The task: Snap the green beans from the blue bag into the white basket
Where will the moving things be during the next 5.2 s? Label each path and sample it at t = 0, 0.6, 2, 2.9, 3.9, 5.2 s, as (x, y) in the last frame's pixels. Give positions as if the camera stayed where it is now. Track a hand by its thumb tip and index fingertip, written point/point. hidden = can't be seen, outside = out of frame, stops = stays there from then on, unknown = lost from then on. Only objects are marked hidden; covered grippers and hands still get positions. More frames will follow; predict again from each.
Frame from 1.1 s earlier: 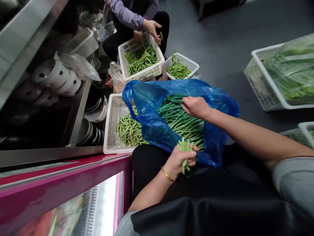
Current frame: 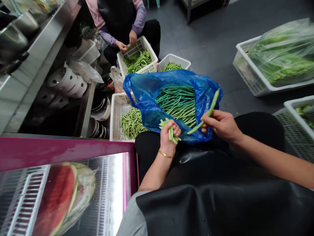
bunch of snapped green bean pieces: (170, 130) (177, 127) (115, 114) hidden hidden hidden
long green bean: (208, 115) (200, 136) hidden hidden hidden hidden
long green bean: hidden hidden hidden (173, 108) (182, 109) (195, 128)
left hand: (175, 123)/(175, 126) (191, 132)/(187, 128) (122, 113)/(107, 111) (170, 106)/(172, 105) (185, 114)/(186, 112) (199, 135)/(195, 137)
right hand: (200, 118)/(200, 119) (205, 149)/(208, 151) (178, 93)/(177, 93) (188, 128)/(195, 131) (202, 142)/(201, 141) (195, 139)/(196, 140)

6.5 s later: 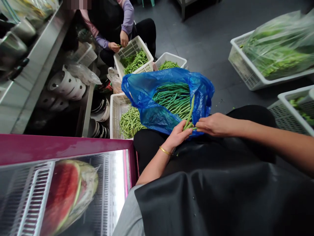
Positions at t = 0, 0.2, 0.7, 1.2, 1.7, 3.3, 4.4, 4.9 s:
long green bean: (190, 115) (187, 113) (199, 108) (193, 114) (194, 121) hidden hidden hidden
bunch of snapped green bean pieces: hidden hidden (187, 138) (178, 129) (179, 133) (162, 113) (183, 124) (179, 126)
long green bean: hidden hidden hidden hidden hidden hidden (190, 110) (184, 124)
left hand: (196, 130)/(192, 129) (195, 126)/(192, 126) (194, 138)/(197, 134) (189, 123)/(189, 127) (191, 132)/(191, 135) (170, 106)/(166, 109) (195, 120)/(196, 125) (183, 118)/(182, 122)
right hand: (196, 130)/(200, 130) (202, 113)/(199, 123) (195, 96)/(197, 101) (191, 113)/(191, 115) (190, 123)/(191, 126) (171, 93)/(175, 95) (200, 110)/(195, 111) (185, 123)/(187, 123)

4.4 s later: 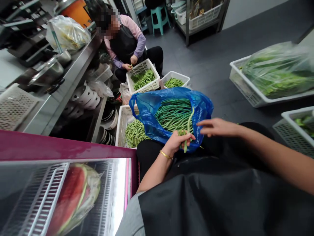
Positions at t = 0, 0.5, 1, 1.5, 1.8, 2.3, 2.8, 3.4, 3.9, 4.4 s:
bunch of snapped green bean pieces: (183, 136) (180, 138) (185, 140) (173, 133) (171, 130) (180, 139) (175, 141) (178, 137) (185, 144) (175, 135)
long green bean: (189, 124) (184, 136) hidden hidden hidden hidden hidden hidden hidden hidden
long green bean: hidden hidden hidden hidden (174, 118) (179, 116) (194, 131) (184, 139) hidden hidden
left hand: (193, 134)/(196, 138) (183, 131)/(182, 135) (195, 140)/(192, 141) (178, 128)/(176, 130) (172, 122)/(174, 124) (186, 133)/(187, 136) (180, 132)/(180, 135) (182, 135)/(181, 130) (191, 150)/(185, 148) (176, 127)/(179, 129)
right hand: (198, 125)/(195, 125) (185, 136)/(187, 136) (197, 131)/(198, 138) (174, 110)/(177, 110) (180, 117)/(183, 120) (203, 148)/(201, 150) (187, 135)/(189, 138) (185, 143)/(192, 147) (190, 146)/(197, 149) unknown

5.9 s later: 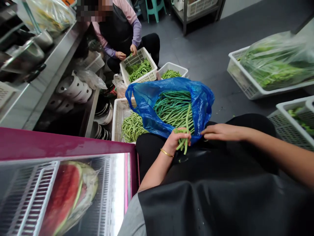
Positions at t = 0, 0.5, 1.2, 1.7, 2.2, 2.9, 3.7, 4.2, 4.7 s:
bunch of snapped green bean pieces: (182, 139) (183, 135) (179, 131) (172, 126) (182, 129) (180, 135) (180, 133) (186, 139) (180, 131)
long green bean: (187, 121) (188, 129) hidden hidden hidden hidden hidden hidden hidden
long green bean: hidden hidden hidden hidden (177, 110) (179, 113) (191, 118) (197, 135) hidden
left hand: (189, 134)/(189, 136) (187, 128)/(185, 130) (187, 125)/(185, 121) (177, 121)/(175, 122) (186, 121)/(182, 122) (189, 135)/(184, 131) (184, 127)/(180, 125) (195, 144)/(189, 138) (192, 132)/(183, 129)

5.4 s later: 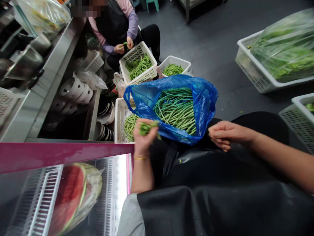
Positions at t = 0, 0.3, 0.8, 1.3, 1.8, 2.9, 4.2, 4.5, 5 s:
long green bean: hidden hidden hidden (165, 118) (176, 124) (179, 124) (188, 131) (191, 135) (194, 137)
left hand: (156, 130)/(151, 126) (128, 116)/(118, 112) (177, 118)/(177, 117) (182, 124)/(179, 122) (188, 128)/(185, 127) (189, 130)/(189, 131) (189, 129)/(187, 127) (192, 134)/(191, 135) (188, 130)/(191, 130)
right hand: (210, 138)/(218, 143) (208, 116)/(208, 114) (179, 96)/(180, 97) (183, 121)/(185, 123) (193, 130)/(197, 138) (209, 138)/(210, 142) (190, 131)/(190, 132) (191, 134)/(195, 139) (206, 132)/(211, 135)

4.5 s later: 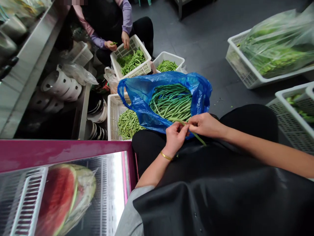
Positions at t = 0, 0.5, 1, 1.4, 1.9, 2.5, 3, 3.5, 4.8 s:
long green bean: (188, 127) (191, 129) (187, 120) (191, 131) (191, 126) hidden hidden hidden hidden
bunch of snapped green bean pieces: hidden hidden hidden (174, 129) (183, 135) (169, 122) (171, 124) (179, 131) (181, 134)
long green bean: hidden hidden hidden hidden hidden hidden (172, 108) (174, 117) (170, 115)
left hand: (190, 126)/(188, 128) (186, 121)/(188, 122) (188, 122)/(192, 128) (174, 114)/(177, 121) (193, 126)/(193, 131) (173, 112)/(175, 115) (172, 109)/(176, 112) (181, 117)/(182, 119) (186, 137)/(182, 140)
right hand: (188, 127)/(192, 132) (203, 124)/(208, 127) (188, 106)/(193, 107) (187, 136)/(189, 135) (196, 127)/(200, 130) (174, 99)/(184, 96) (180, 110)/(185, 110) (190, 127)/(194, 132) (175, 121)/(180, 123)

